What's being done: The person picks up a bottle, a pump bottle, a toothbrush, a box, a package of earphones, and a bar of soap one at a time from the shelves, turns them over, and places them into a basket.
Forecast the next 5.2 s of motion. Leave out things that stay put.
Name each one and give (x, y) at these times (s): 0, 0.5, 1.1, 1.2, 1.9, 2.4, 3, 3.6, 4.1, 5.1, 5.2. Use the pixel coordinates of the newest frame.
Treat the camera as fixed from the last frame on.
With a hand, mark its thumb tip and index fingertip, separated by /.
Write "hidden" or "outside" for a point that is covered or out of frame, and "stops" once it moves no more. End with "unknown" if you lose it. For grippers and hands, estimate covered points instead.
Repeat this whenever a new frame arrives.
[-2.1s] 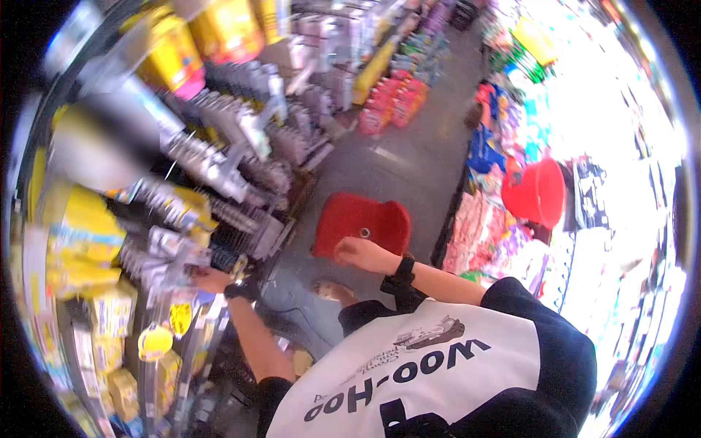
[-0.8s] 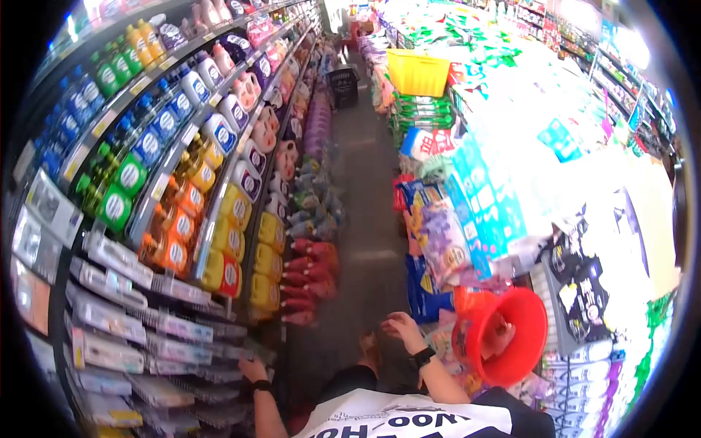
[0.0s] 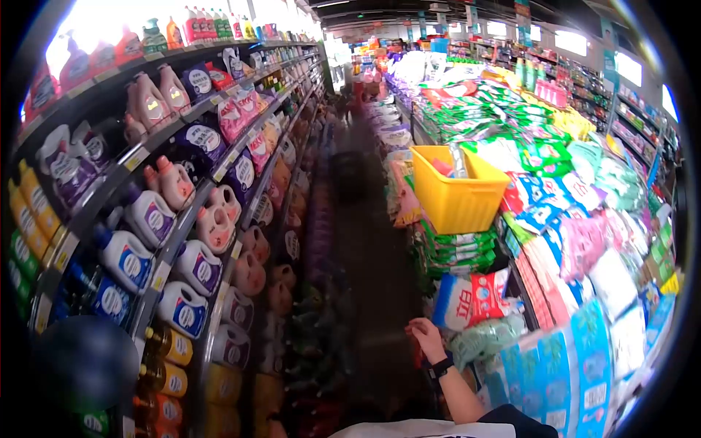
white pump bottle with orange K: hidden hidden hidden hidden (339, 158) (345, 179) (335, 119) (324, 106) (326, 112) (340, 105) (342, 106)
left hand: (270, 364)/(263, 362) (271, 282)/(266, 282) (303, 197)/(300, 195) (303, 196)/(300, 196) (331, 166)/(330, 167) (340, 174)/(339, 177) (329, 127)/(332, 132) (333, 114)/(327, 118) (332, 119)/(330, 123) (344, 114)/(343, 117) (345, 115)/(344, 118)
right hand: (413, 325)/(411, 321) (340, 98)/(334, 94) (348, 80)/(345, 77) (347, 84)/(344, 81) (352, 157)/(354, 158) (344, 189)/(343, 186) (345, 121)/(342, 128) (332, 107)/(328, 115) (331, 115)/(328, 121) (344, 109)/(343, 114) (345, 110)/(344, 114)

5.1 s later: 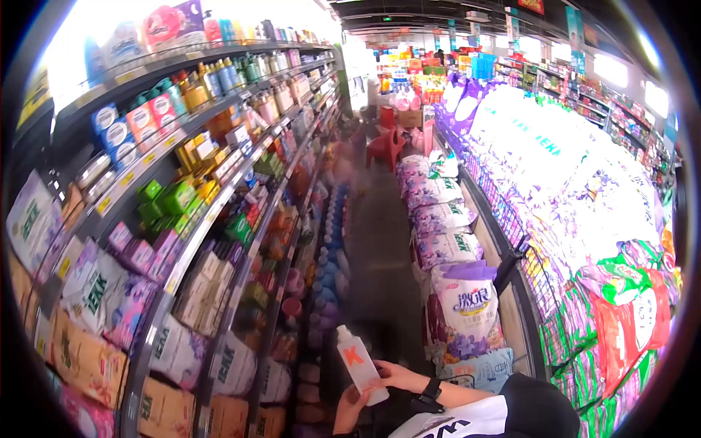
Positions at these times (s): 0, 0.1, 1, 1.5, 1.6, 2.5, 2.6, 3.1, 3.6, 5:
white pump bottle with orange K: (360, 367) (366, 346) (371, 220) (350, 198) (343, 182) (259, 112) (256, 113) stops
left hand: (368, 390)/(366, 382) (372, 373)/(367, 365) (377, 239)/(372, 243) (360, 211)/(356, 216) (355, 193)/(350, 198) (266, 122)/(258, 119) (263, 123)/(255, 119) (258, 129)/(251, 124) (296, 159)/(288, 157) (382, 319)/(387, 324)
right hand: (370, 380)/(366, 360) (375, 360)/(370, 344) (380, 227)/(376, 229) (360, 199)/(354, 202) (354, 185)/(347, 187) (269, 118)/(264, 109) (265, 120)/(259, 112) (262, 124)/(258, 114) (287, 132)/(281, 126) (360, 320)/(357, 325)

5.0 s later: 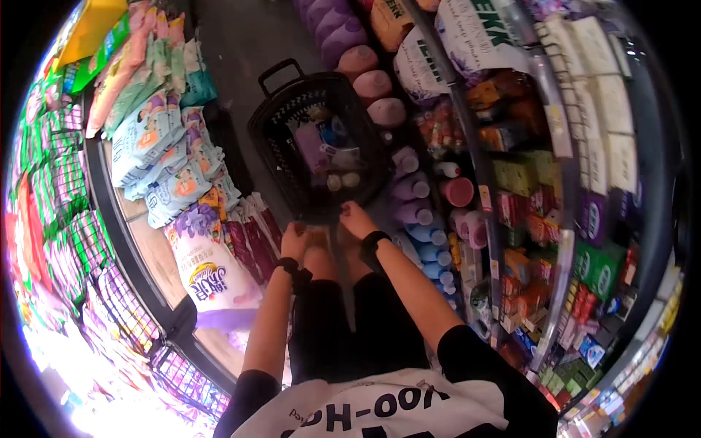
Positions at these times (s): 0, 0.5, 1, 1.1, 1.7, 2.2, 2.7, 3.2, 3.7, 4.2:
lilac pump bottle: (310, 148) (311, 146) (321, 154) (321, 153) (512, 389) outside outside outside outside outside
left hand: (308, 229)/(300, 223) (308, 169)/(294, 169) (308, 177)/(306, 183) (306, 198)/(311, 187) (469, 379)/(495, 332) outside outside/(439, 437) (465, 429)/(473, 420) outside outside
right hand: (340, 214)/(344, 204) (330, 189)/(331, 185) (325, 192)/(321, 200) (333, 196)/(324, 204) (461, 331)/(494, 323) outside outside outside outside outside

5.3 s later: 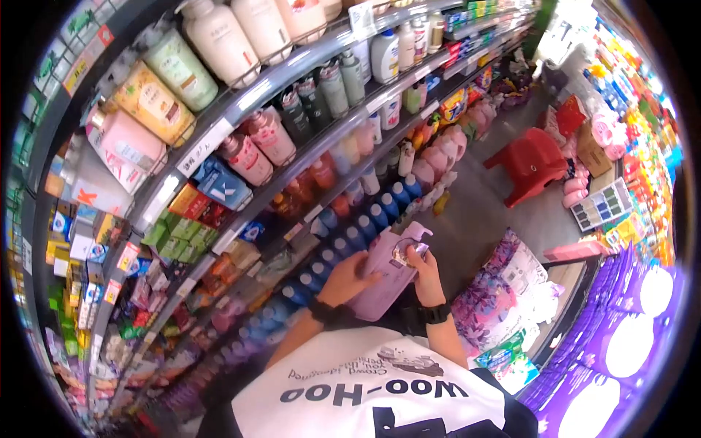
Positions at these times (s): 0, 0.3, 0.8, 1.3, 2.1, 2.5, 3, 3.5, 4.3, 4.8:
lilac pump bottle: (387, 270) (412, 236) (357, 268) (258, 272) (262, 230) (262, 231) hidden hidden (261, 231) (261, 231)
left hand: (378, 273)/(367, 255) (405, 247)/(391, 232) (363, 277)/(344, 278) (275, 275)/(257, 267) (275, 229)/(271, 225) (277, 227)/(262, 230) (283, 233)/(274, 226) (295, 232)/(290, 226) (345, 402)/(349, 400) (311, 425)/(314, 420)
right hand: (410, 248)/(404, 244) (428, 210)/(420, 208) (360, 250)/(352, 247) (280, 269)/(276, 250) (280, 228)/(278, 227) (305, 246)/(305, 237) (394, 242)/(394, 240) (393, 250)/(393, 248) (276, 326)/(278, 329) (260, 396)/(262, 397)

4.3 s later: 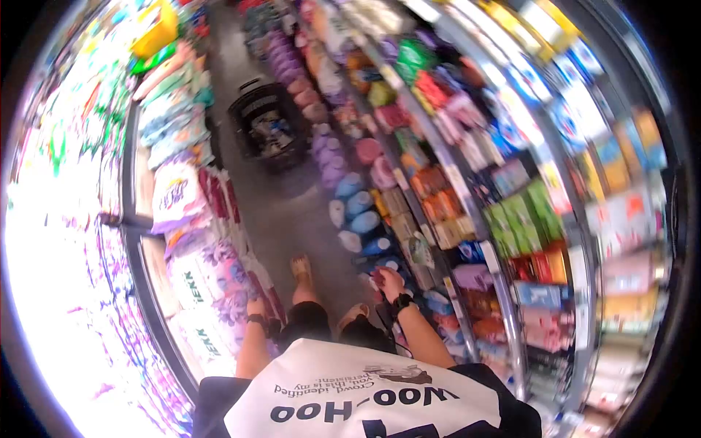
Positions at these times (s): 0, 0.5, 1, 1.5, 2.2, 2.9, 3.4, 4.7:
white pump bottle with green leaf print and gold pump: hidden hidden (266, 132) (269, 137) (257, 60) (278, 93) (260, 177) (488, 398)
left hand: (261, 294)/(261, 296) (232, 234)/(236, 236) (255, 148)/(258, 153) (273, 145)/(272, 149) (248, 71)/(257, 78) (265, 96)/(286, 93) (253, 184)/(271, 189) (447, 379)/(479, 377)
right hand: (381, 267)/(376, 266) (286, 193)/(283, 195) (276, 140)/(280, 139) (289, 157)/(293, 151) (279, 63)/(280, 56) (306, 109)/(330, 122) (278, 178)/(316, 215) (469, 404)/(480, 408)

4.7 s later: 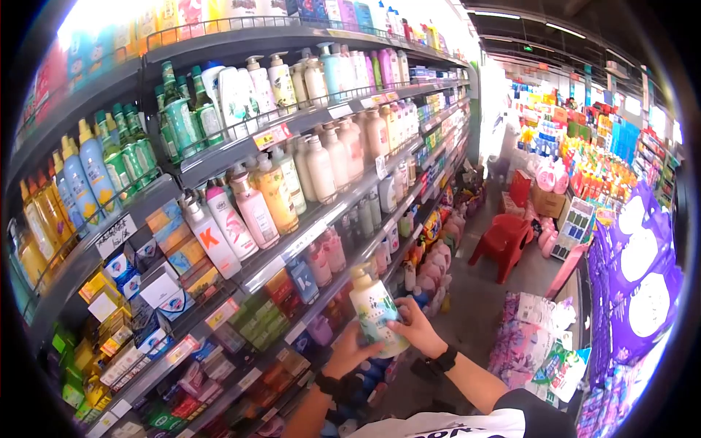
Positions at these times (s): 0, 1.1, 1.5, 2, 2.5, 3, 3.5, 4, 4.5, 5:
white pump bottle with green leaf print and gold pump: (377, 313) (299, 77) (288, 74) (290, 78) (280, 84) (262, 89) (261, 89) (255, 93) (257, 88) (260, 90)
left hand: (382, 344)/(372, 319) (303, 81)/(288, 76) (292, 82)/(278, 76) (289, 93)/(274, 80) (290, 95)/(274, 87) (275, 101)/(258, 91) (272, 101)/(250, 86) (273, 105)/(247, 93) (282, 98)/(247, 99) (281, 97)/(250, 99)
right hand: (388, 321)/(392, 301) (311, 81)/(316, 69) (306, 86)/(308, 71) (310, 103)/(305, 86) (326, 112)/(321, 99) (337, 123)/(333, 111) (346, 133)/(340, 124) (342, 150)/(336, 139) (373, 173)/(367, 164) (427, 264)/(422, 261)

